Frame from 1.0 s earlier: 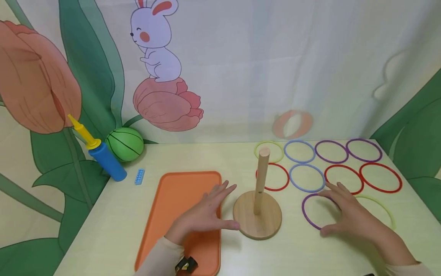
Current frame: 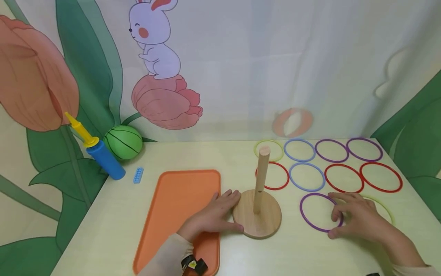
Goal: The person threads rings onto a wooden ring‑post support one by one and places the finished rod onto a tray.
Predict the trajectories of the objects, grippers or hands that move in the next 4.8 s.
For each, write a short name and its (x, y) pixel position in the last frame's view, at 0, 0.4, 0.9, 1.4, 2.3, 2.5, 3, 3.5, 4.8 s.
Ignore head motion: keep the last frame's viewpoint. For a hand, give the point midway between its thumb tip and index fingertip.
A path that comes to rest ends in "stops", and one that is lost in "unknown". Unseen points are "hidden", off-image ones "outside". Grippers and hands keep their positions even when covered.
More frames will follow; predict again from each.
purple plastic ring: (321, 212) (323, 212) (318, 211) (318, 204) (320, 189) (320, 186) (318, 178) (314, 172) (312, 149)
right hand: (324, 223) (325, 225) (319, 221) (317, 214) (320, 200) (321, 198) (321, 191) (317, 185) (320, 166)

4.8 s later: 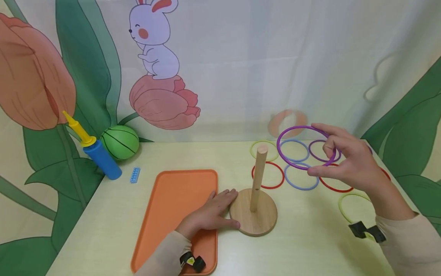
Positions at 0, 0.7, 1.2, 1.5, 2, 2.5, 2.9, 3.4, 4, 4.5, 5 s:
purple plastic ring: (307, 148) (302, 132) (291, 137) (285, 142) (277, 145) (274, 149) (268, 153) (266, 157) (264, 163) (263, 167) (263, 171)
right hand: (314, 164) (311, 151) (301, 157) (296, 161) (287, 164) (285, 168) (280, 171) (278, 175) (277, 179) (275, 182) (273, 186)

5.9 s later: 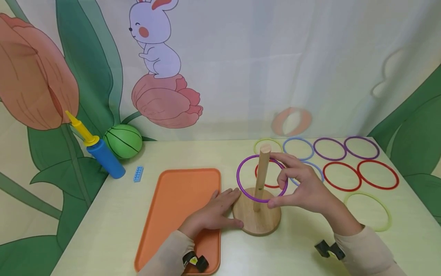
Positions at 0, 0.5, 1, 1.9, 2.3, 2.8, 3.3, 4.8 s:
purple plastic ring: (263, 178) (262, 182) (262, 185) (261, 193) (261, 195) (261, 199) (260, 203) (261, 203)
right hand: (273, 193) (272, 196) (271, 199) (269, 205) (269, 206) (269, 209) stops

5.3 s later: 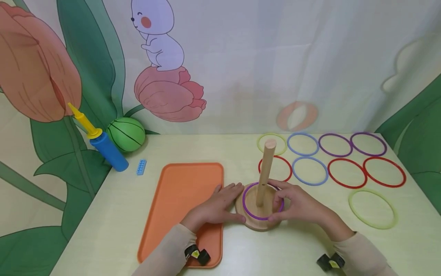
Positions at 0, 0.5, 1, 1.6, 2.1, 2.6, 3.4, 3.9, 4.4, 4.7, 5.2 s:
right hand: (270, 210) (267, 211) (268, 212) (261, 211) (264, 211) (264, 212) (264, 210) (264, 210) (279, 203) (304, 202) (345, 198)

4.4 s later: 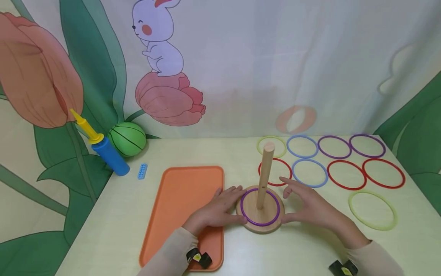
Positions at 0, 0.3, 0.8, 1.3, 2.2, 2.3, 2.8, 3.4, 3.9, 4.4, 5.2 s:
yellow-green plastic ring: (373, 210) (373, 210) (373, 210) (373, 210) (379, 216) (378, 215) (376, 211) (372, 199) (364, 193) (356, 186) (344, 178)
right hand: (279, 205) (304, 204) (345, 200) (374, 217) (374, 226) (373, 226) (370, 220) (369, 209) (363, 202) (355, 196) (346, 189)

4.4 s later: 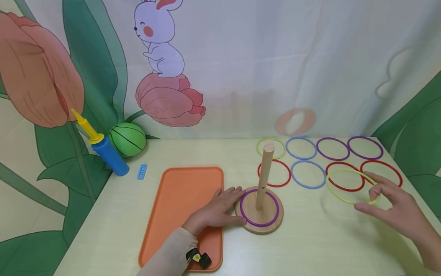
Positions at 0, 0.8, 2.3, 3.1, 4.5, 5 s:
yellow-green plastic ring: (354, 187) (342, 179) (326, 154) (319, 143) (279, 154) (277, 168)
right hand: (353, 197) (345, 190) (331, 169) (327, 163) (290, 175) (288, 187)

